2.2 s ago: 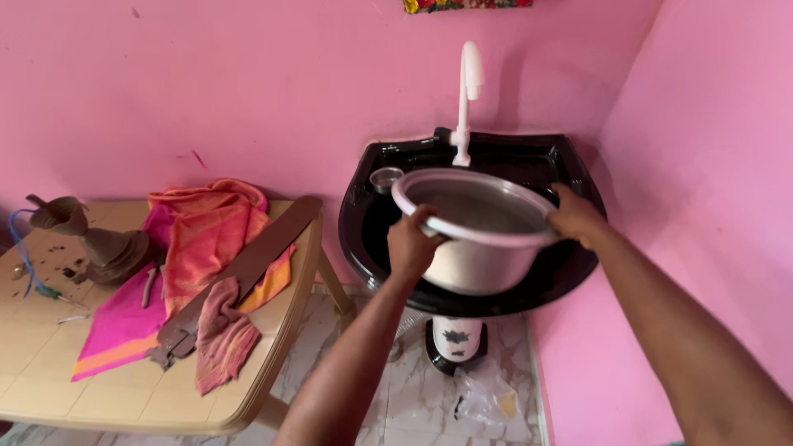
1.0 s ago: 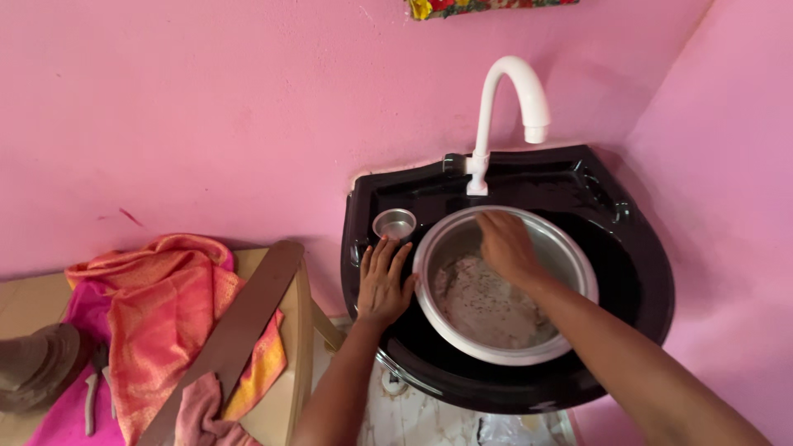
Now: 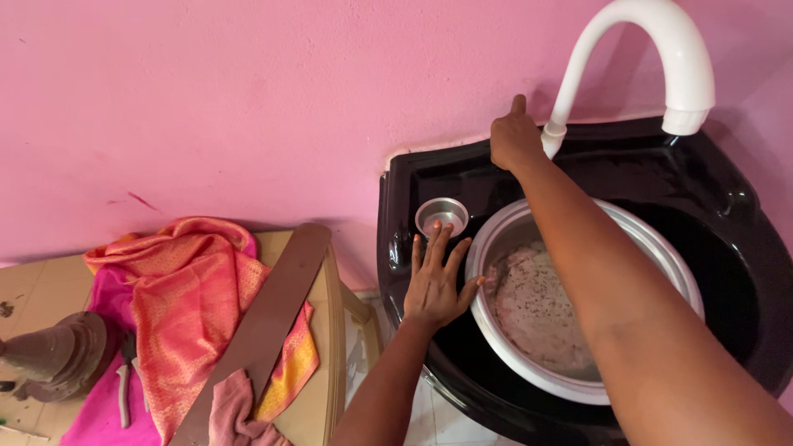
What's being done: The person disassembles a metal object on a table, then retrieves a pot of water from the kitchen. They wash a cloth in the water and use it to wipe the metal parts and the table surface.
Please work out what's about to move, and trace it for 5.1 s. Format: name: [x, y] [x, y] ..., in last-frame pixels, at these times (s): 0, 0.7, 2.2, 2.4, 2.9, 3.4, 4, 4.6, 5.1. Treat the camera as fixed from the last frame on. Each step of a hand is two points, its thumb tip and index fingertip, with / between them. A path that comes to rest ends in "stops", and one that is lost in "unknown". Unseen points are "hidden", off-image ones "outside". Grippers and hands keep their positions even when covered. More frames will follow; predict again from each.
large aluminium pot: [582, 300] [582, 300] [582, 300] [582, 300] [582, 300] [582, 300] [582, 300] [582, 296] [568, 286]
left hand: [483, 279]/[465, 238] [482, 275]/[464, 237] [515, 266]/[515, 247] [547, 239]/[558, 235] [635, 253]/[563, 242] [549, 217]/[551, 234] [547, 257]/[545, 252] [493, 284]/[483, 261] [476, 285]/[456, 249]
right hand: [508, 150]/[508, 141] [510, 126]/[513, 121] [561, 234]/[557, 247] [548, 223]/[552, 242] [557, 227]/[560, 233] [556, 260]/[552, 254] [567, 253]/[558, 251] [579, 259]/[578, 255] [599, 258]/[593, 249]

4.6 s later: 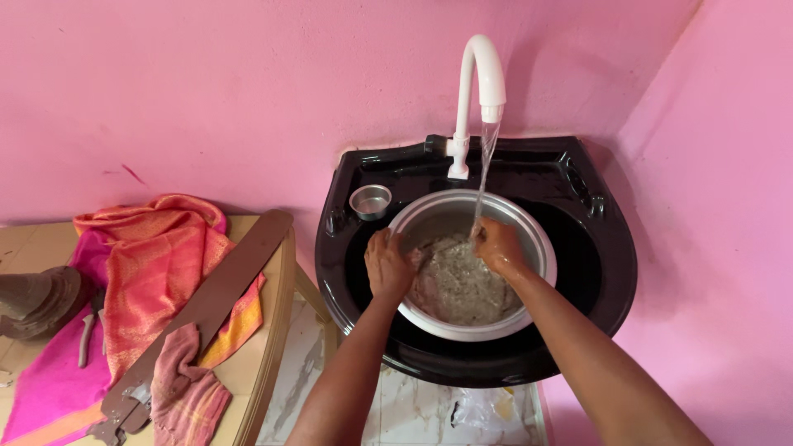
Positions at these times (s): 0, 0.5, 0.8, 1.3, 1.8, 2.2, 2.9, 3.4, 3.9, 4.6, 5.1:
left hand: [405, 255]/[398, 235] [397, 260]/[383, 228] stops
right hand: [475, 238]/[475, 236] [500, 246]/[499, 240] [501, 242]/[500, 234] [504, 258]/[498, 249] [504, 261]/[499, 255] [504, 262]/[500, 257] [505, 261]/[501, 260] stops

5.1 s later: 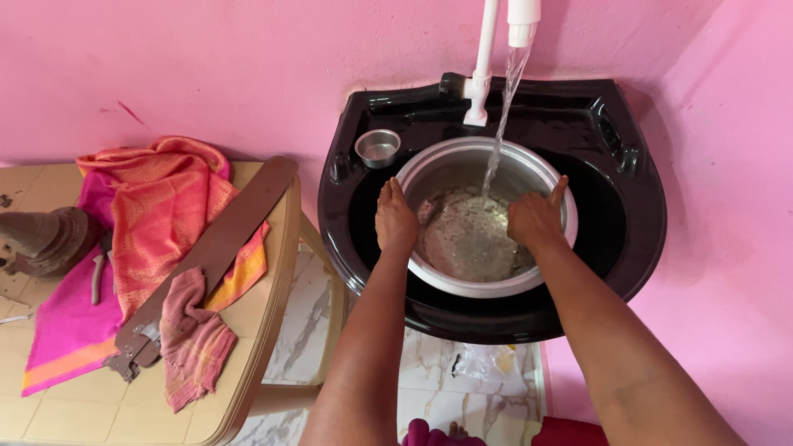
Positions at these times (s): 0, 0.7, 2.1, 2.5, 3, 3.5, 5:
left hand: [400, 205]/[391, 177] [401, 206]/[390, 177] [405, 197]/[395, 186] [407, 197]/[396, 184] [407, 197]/[395, 183] [406, 199]/[394, 185] [379, 206]/[367, 209]
right hand: [520, 220]/[518, 222] [521, 221]/[517, 223] [442, 99]/[446, 86] [437, 111]/[444, 85] [447, 109]/[449, 76] [448, 114]/[447, 79] [550, 166]/[558, 153]

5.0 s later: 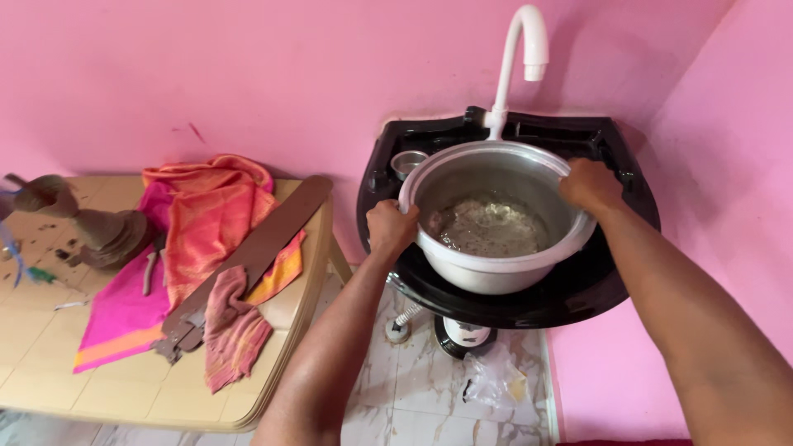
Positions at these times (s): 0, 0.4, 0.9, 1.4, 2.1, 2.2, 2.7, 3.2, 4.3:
large aluminium pot: [494, 216] [422, 240] [211, 325] [56, 350] outside outside outside outside outside
left hand: [415, 206]/[403, 210] [325, 230]/[318, 237] [82, 344]/[84, 356] outside outside outside outside outside [142, 257]/[150, 240]
right hand: [559, 180]/[565, 171] [496, 183]/[505, 167] [303, 234]/[314, 213] [144, 264]/[157, 252] [17, 263]/[33, 254] [9, 261]/[22, 251] [11, 248]/[20, 238] [19, 253]/[29, 232] [256, 301]/[267, 281]

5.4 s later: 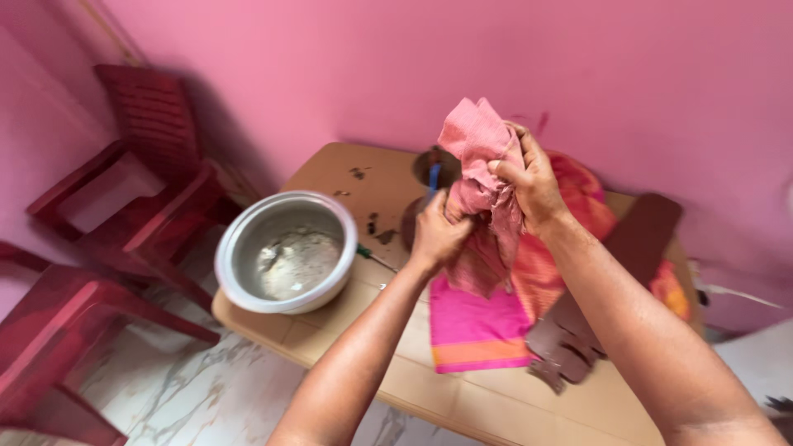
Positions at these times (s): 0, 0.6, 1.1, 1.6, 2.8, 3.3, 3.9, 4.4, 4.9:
large aluminium pot: [287, 253] [300, 252] [305, 258] [306, 257] [291, 251] stops
small pink rag: [483, 192] [268, 242] [288, 260] [285, 255] [266, 213] [247, 199] [249, 204] [253, 193] [236, 191]
left hand: [471, 217]/[459, 194] [258, 251]/[253, 229] [252, 255]/[258, 242] [254, 254]/[261, 246] [273, 227]/[279, 231] [280, 211]/[285, 203] [249, 209]/[283, 209] [260, 204]/[292, 201] [271, 206]/[284, 196]
right hand: [495, 163]/[497, 123] [313, 246]/[316, 227] [295, 301]/[296, 271] [312, 252]/[303, 257] [295, 222]/[300, 210] [271, 211]/[273, 199] [270, 217]/[270, 211] [279, 198]/[286, 205] [280, 182]/[278, 185]

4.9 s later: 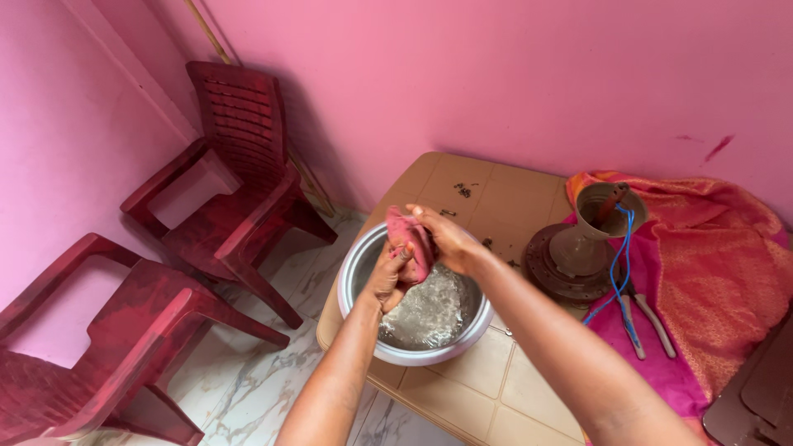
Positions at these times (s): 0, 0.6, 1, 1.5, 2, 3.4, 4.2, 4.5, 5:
small pink rag: [410, 245] [426, 248] [425, 240] [424, 245] [408, 233] [646, 216] [602, 209] [575, 232] [611, 225]
left hand: [409, 245]/[412, 227] [445, 261]/[399, 218] [447, 266]/[404, 215] [449, 272]/[412, 226] [426, 251]/[410, 230] [610, 196]/[577, 170] [604, 193]/[596, 187] [587, 182]/[586, 177] [605, 188]/[607, 182]
right hand: [416, 215]/[406, 215] [412, 218]/[406, 221] [423, 220]/[421, 227] [429, 227]/[424, 234] [424, 239]/[428, 214] [665, 180]/[656, 187] [601, 177]/[566, 171] [588, 226]/[575, 219] [613, 192]/[602, 185]

